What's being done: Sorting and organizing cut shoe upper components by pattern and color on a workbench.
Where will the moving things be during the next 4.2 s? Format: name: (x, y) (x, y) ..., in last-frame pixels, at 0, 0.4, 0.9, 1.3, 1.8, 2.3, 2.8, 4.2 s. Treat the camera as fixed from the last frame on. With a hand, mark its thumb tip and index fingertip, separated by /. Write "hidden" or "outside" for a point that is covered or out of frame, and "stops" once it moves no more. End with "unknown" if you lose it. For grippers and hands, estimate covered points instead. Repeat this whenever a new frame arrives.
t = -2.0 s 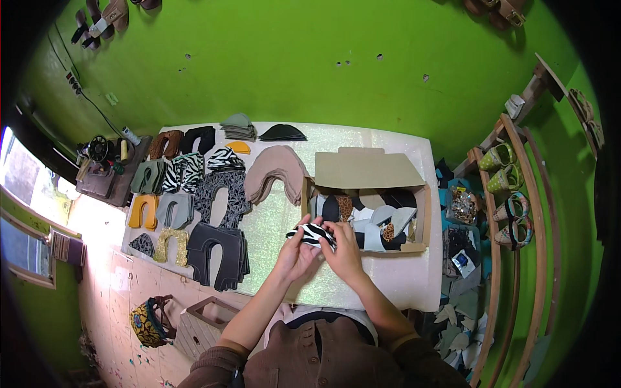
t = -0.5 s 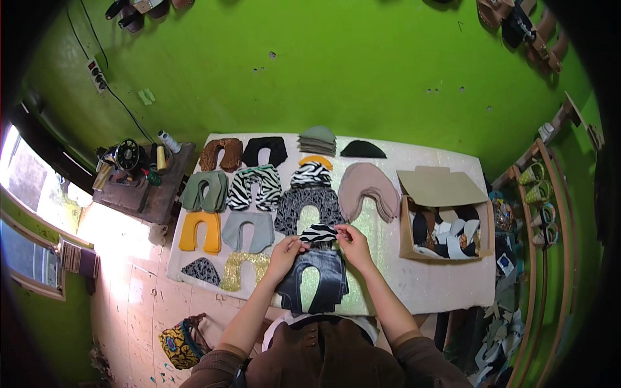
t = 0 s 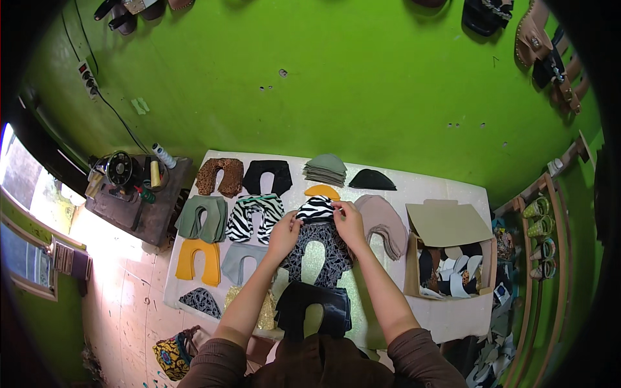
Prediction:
left hand: (298, 221)/(296, 213) (300, 216)/(299, 210) (314, 223)/(311, 198) (310, 222)/(310, 199) (313, 230)/(312, 209) (310, 228)/(312, 207) (305, 224)/(304, 196) (310, 225)/(310, 200)
right hand: (335, 212)/(334, 205) (335, 210)/(334, 203) (322, 220)/(318, 192) (323, 222)/(321, 196) (317, 233)/(321, 207) (315, 231)/(320, 205) (326, 223)/(325, 195) (323, 223)/(316, 196)

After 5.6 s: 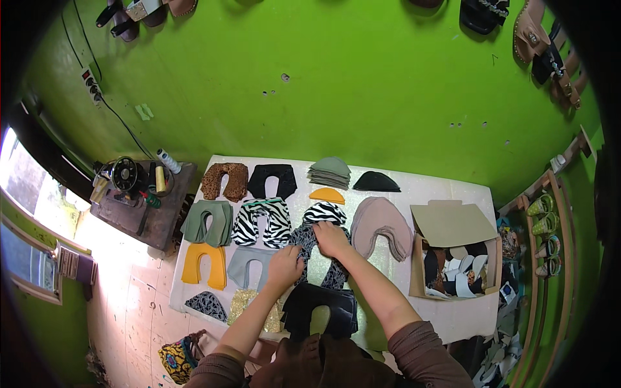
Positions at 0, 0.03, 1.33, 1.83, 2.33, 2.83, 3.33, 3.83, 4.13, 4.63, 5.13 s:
left hand: (300, 258)/(300, 247) (301, 258)/(300, 247) (316, 246)/(311, 227) (312, 251)/(309, 234) (317, 303)/(314, 280) (316, 302)/(314, 281) (316, 306)/(313, 286) (318, 308)/(312, 294) (317, 304)/(314, 288) (314, 313)/(309, 292) (313, 311)/(309, 290)
right hand: (319, 235)/(317, 229) (319, 235)/(317, 229) (327, 246)/(329, 227) (328, 250)/(331, 234) (331, 300)/(341, 286) (332, 304)/(340, 285) (332, 308)/(338, 289) stops

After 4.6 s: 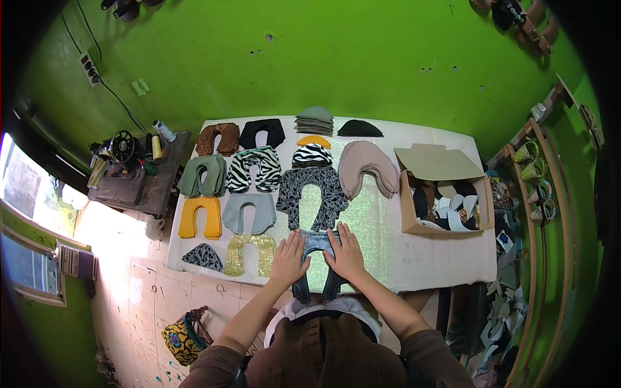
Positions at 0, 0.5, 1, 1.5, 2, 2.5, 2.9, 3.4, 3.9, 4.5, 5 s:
leopard-print half-moon pieces: hidden hidden hidden (437, 197) (437, 193) (437, 189) (445, 196) (457, 192) (449, 200) (444, 200) (445, 196)
left hand: (310, 258)/(303, 235) (309, 255)/(303, 234) (338, 245)/(336, 228) (410, 227)/(417, 215) (415, 203)/(422, 193) (424, 198)/(423, 189) (433, 200)/(426, 180) (429, 200)/(422, 180) (449, 203)/(440, 185) (437, 206)/(431, 188) (432, 206)/(429, 191)
right hand: (326, 252)/(331, 229) (327, 251)/(331, 231) (355, 236)/(353, 228) (437, 222)/(435, 218) (408, 208)/(410, 194) (437, 197)/(427, 188) (448, 198)/(437, 192) (456, 187)/(447, 185) (446, 195)/(437, 199) (441, 203)/(446, 199) (448, 198)/(448, 196)

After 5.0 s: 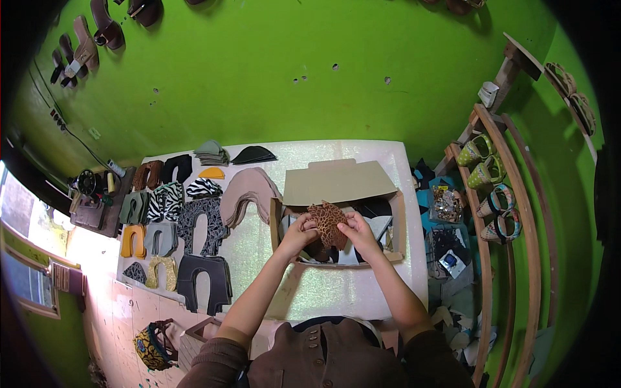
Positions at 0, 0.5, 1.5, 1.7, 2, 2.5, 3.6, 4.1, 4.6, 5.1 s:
leopard-print half-moon pieces: (328, 222) (329, 222) (323, 226) (320, 231) (318, 233) (312, 230) (242, 262) (247, 255) (248, 246) (249, 247)
left hand: (319, 232)/(319, 215) (324, 233)/(325, 216) (328, 231)/(322, 216) (326, 228)/(322, 215) (322, 229)/(319, 216) (313, 229)/(318, 219) (235, 265)/(236, 257) (232, 260)/(236, 253) (233, 250)/(234, 242) (231, 250)/(233, 245)
right hand: (339, 223)/(342, 221) (337, 224)/(336, 217) (338, 226)/(334, 216) (334, 231)/(326, 223) (332, 233)/(326, 224) (324, 235)/(323, 218) (254, 262)/(251, 253) (259, 257)/(256, 246) (263, 250)/(261, 239) (263, 249)/(261, 240)

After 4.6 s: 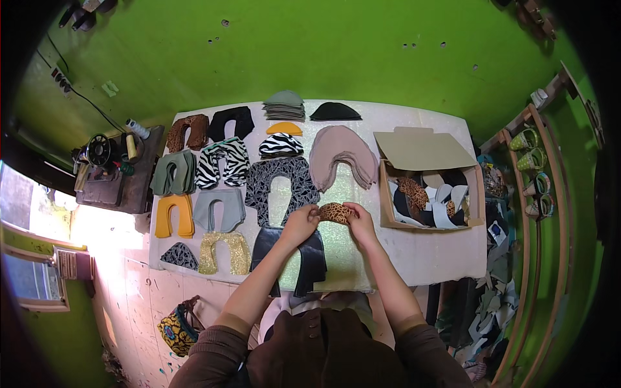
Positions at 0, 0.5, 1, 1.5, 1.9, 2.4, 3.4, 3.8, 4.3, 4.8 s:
left hand: (318, 218)/(316, 208) (313, 217)/(313, 212) (325, 220)/(325, 208) (323, 218)/(324, 209) (321, 221)/(320, 213) (352, 220)/(356, 209) (402, 197)/(403, 188) (407, 191)/(403, 186) (409, 189)/(409, 189) (405, 188)/(403, 188)
right hand: (347, 215)/(343, 204) (346, 215)/(343, 205) (342, 220)/(343, 201) (339, 223)/(337, 204) (336, 224)/(335, 205) (368, 229)/(361, 217) (406, 198)/(406, 192) (420, 199)/(419, 189) (425, 194)/(426, 180) (432, 202)/(433, 197)

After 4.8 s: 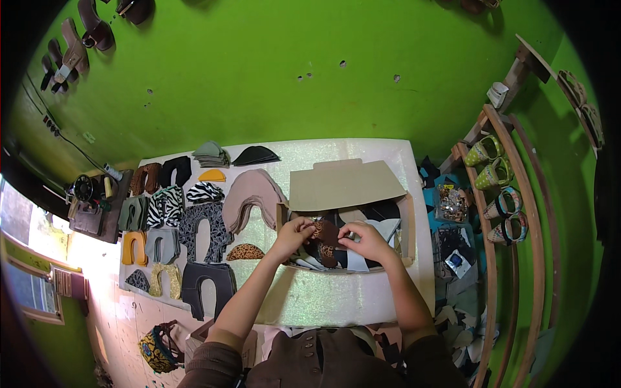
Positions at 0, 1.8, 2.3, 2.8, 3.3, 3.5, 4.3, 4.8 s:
left hand: (315, 228)/(315, 228) (319, 236)/(328, 233) (320, 237)/(329, 234) (317, 233)/(325, 232) (323, 242)/(328, 231) (320, 240)/(325, 228) (323, 241)/(330, 233) (329, 241)/(332, 233)

